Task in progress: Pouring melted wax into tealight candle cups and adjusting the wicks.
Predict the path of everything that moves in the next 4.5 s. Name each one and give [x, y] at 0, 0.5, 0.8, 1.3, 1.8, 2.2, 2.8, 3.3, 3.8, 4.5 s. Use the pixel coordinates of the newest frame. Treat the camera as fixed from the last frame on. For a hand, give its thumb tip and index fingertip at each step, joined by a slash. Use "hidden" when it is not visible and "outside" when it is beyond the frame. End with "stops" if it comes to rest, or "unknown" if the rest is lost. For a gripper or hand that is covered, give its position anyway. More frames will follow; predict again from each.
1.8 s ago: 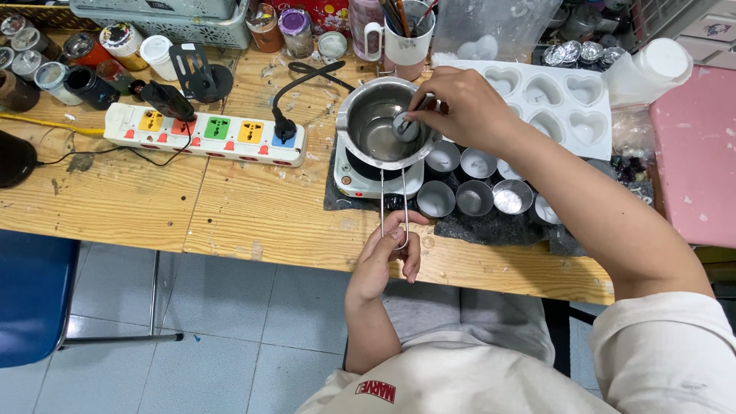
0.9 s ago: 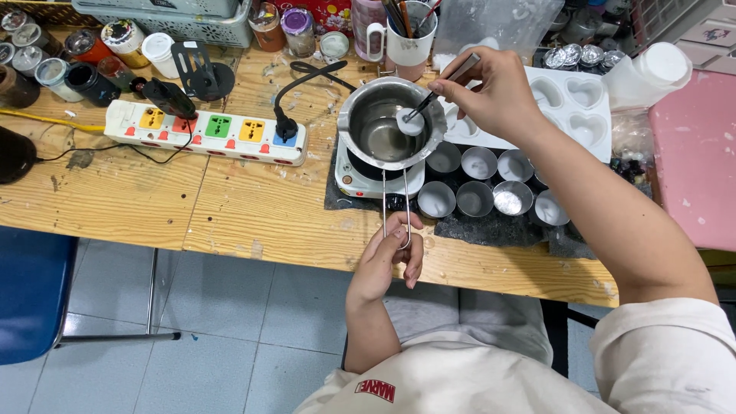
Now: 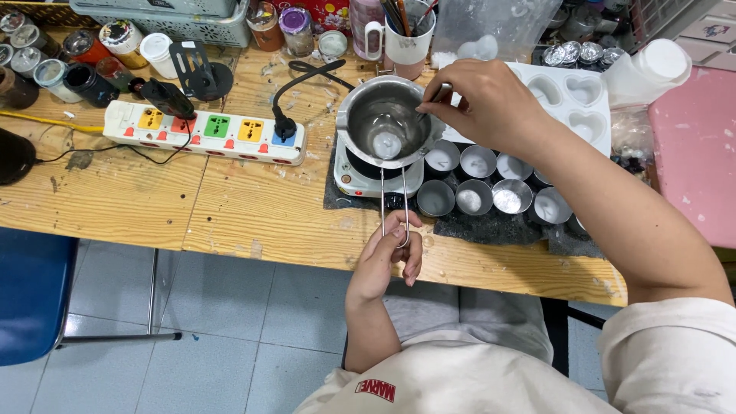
metal tweezers: [432, 101] [408, 122] [414, 114] [414, 116] [466, 134] [536, 142] [583, 180] [599, 188] [608, 189] [621, 201]
left hand: [401, 226]/[419, 226] [403, 237]/[419, 233] [404, 240]/[419, 235] [403, 240]/[418, 236] [397, 234]/[414, 234] [394, 237]/[411, 235] [343, 218]/[388, 223] [393, 206]/[382, 216] [402, 204]/[384, 217] [338, 219]/[383, 228]
right hand: [423, 110]/[433, 100] [404, 132]/[405, 120] [405, 125]/[410, 112] [409, 129]/[413, 114] [470, 142]/[473, 128] [537, 157]/[543, 143] [591, 190]/[597, 184] [607, 198]/[613, 192] [615, 198]/[621, 194] [621, 207]/[629, 198]

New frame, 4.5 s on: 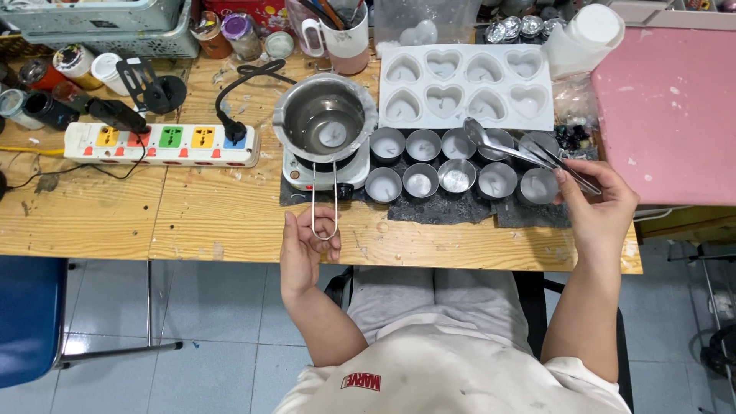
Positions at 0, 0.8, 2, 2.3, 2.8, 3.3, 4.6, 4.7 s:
metal tweezers: [561, 166] [557, 177] [549, 171] [548, 162] [589, 133] [542, 99] [333, 85] [333, 88]
round metal candle cup: [497, 181] [497, 181] [497, 181] [497, 180] [522, 131] [461, 106] [323, 121] [320, 121]
left hand: [286, 211]/[334, 216] [344, 219]/[363, 227] [486, 241]/[486, 225] [493, 225]/[490, 204] [491, 228]/[490, 200] [442, 229]/[441, 206] [332, 223]/[342, 227] [332, 224]/[342, 228]
right hand: [561, 172]/[568, 162] [547, 174]/[559, 155] [544, 165]/[557, 157] [546, 156]/[557, 148] [584, 127]/[597, 118] [536, 89]/[552, 81] [326, 92]/[326, 72] [326, 95]/[330, 78]

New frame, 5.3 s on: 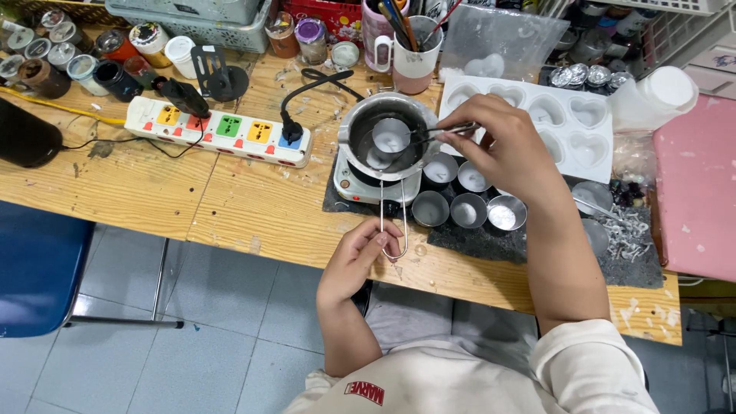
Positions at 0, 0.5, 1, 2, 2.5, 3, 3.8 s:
metal tweezers: [442, 133] [419, 135] [421, 132] [414, 136] [573, 146] [622, 174] [645, 250]
left hand: [387, 235]/[398, 236] [387, 232]/[405, 227] [387, 232]/[405, 227] [387, 233]/[405, 228] [386, 219]/[411, 210] [385, 218]/[411, 212] [416, 256]/[421, 223]
right hand: [441, 137]/[441, 125] [420, 142]/[421, 130] [424, 135]/[428, 123] [411, 142]/[413, 131] [572, 154]/[574, 142] [641, 184]/[645, 178] [631, 236]/[642, 242]

